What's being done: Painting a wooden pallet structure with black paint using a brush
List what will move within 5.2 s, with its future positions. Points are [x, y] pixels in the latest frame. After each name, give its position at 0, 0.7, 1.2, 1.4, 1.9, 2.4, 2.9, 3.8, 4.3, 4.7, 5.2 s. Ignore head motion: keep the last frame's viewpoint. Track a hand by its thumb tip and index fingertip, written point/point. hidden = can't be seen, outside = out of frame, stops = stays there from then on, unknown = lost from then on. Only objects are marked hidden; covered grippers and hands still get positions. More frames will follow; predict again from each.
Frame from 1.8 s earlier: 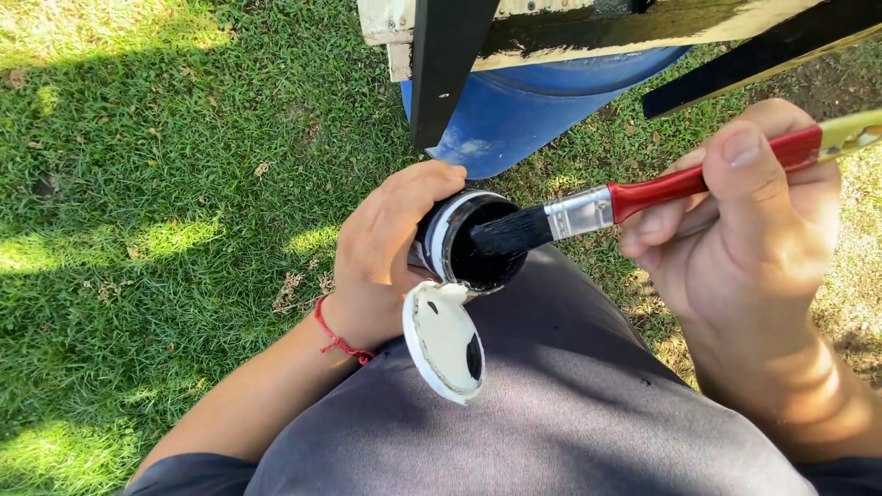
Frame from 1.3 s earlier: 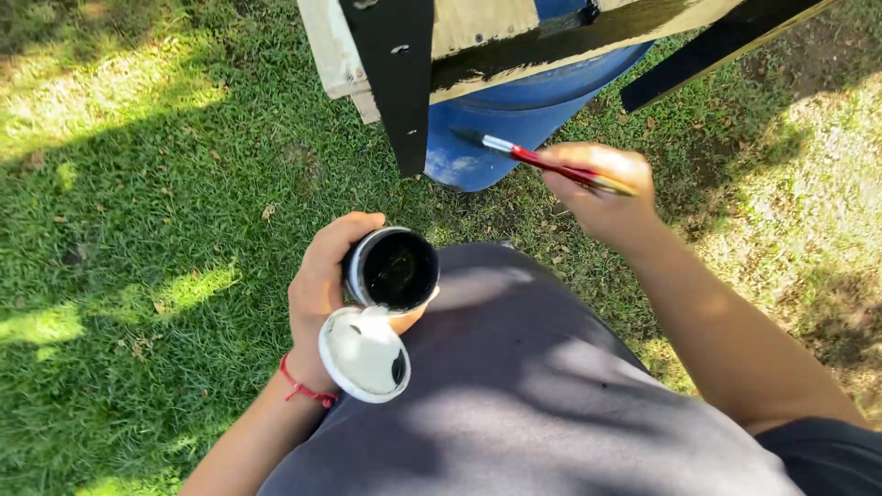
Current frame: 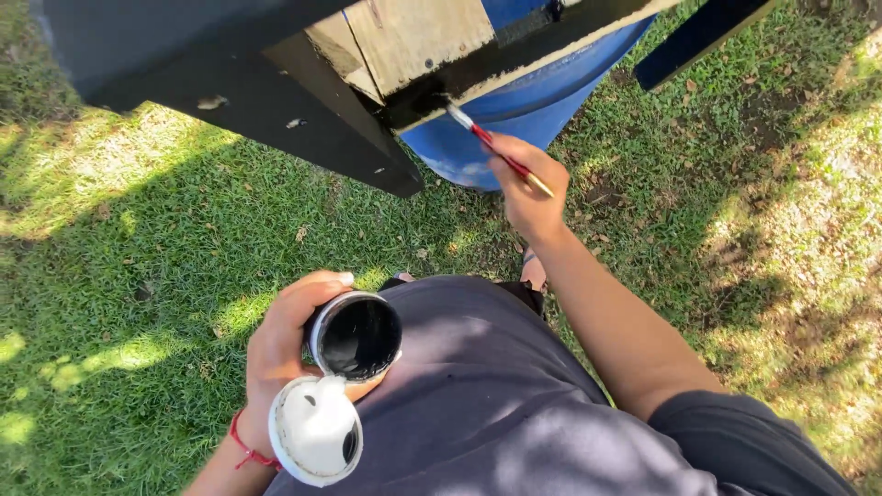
red-handled paintbrush: [491, 142] [535, 134] [463, 162] [465, 180] [486, 166] [503, 164] [499, 169] [483, 169] [498, 165] [511, 152] [458, 187]
black paint jar with white hinged lid: [354, 338] [346, 350] [347, 350] [339, 350] [337, 348] [330, 353] [333, 355] [328, 358] [325, 351] [330, 349] [340, 353]
left hand: [388, 368]/[340, 291] [388, 374]/[336, 303] [390, 373]/[339, 304] [382, 372]/[332, 305] [379, 374]/[328, 306] [375, 373]/[319, 306] [378, 378]/[323, 312] [376, 376]/[316, 309] [375, 371]/[312, 306] [378, 370]/[316, 305] [390, 374]/[326, 305]
right hand: [486, 165]/[486, 149] [529, 151]/[531, 133] [467, 188]/[463, 174] [474, 202]/[467, 186] [502, 187]/[489, 170] [507, 187]/[499, 172] [510, 197]/[498, 182] [488, 186]/[478, 177] [501, 189]/[491, 179] [514, 178]/[503, 170] [470, 209]/[454, 195]

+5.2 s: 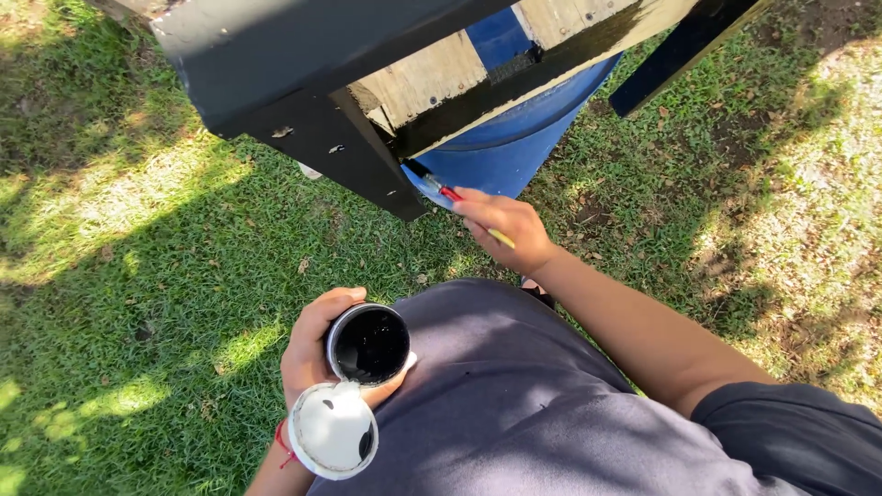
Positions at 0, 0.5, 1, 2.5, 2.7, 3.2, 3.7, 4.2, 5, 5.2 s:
red-handled paintbrush: [459, 201] [456, 182] [440, 178] [458, 192] [475, 167] [501, 156] [527, 169] [549, 230] [477, 169] [468, 195]
black paint jar with white hinged lid: [368, 346] [373, 344] [374, 349] [365, 351] [374, 355] [375, 354] [384, 350] [409, 323] [354, 329] [351, 326]
left hand: [412, 364]/[355, 303] [417, 363]/[358, 303] [416, 367]/[357, 306] [412, 365]/[351, 309] [417, 372]/[358, 310] [421, 369]/[363, 310] [429, 363]/[375, 303] [445, 348]/[404, 279] [394, 357]/[357, 285] [390, 353]/[348, 285]
right hand: [471, 220]/[457, 208] [466, 201]/[454, 192] [445, 193]/[435, 184] [473, 206]/[461, 198] [479, 187]/[469, 177] [504, 174]/[494, 164] [534, 181]/[527, 173] [537, 304]/[548, 265] [473, 182]/[476, 151] [468, 208]/[460, 204]

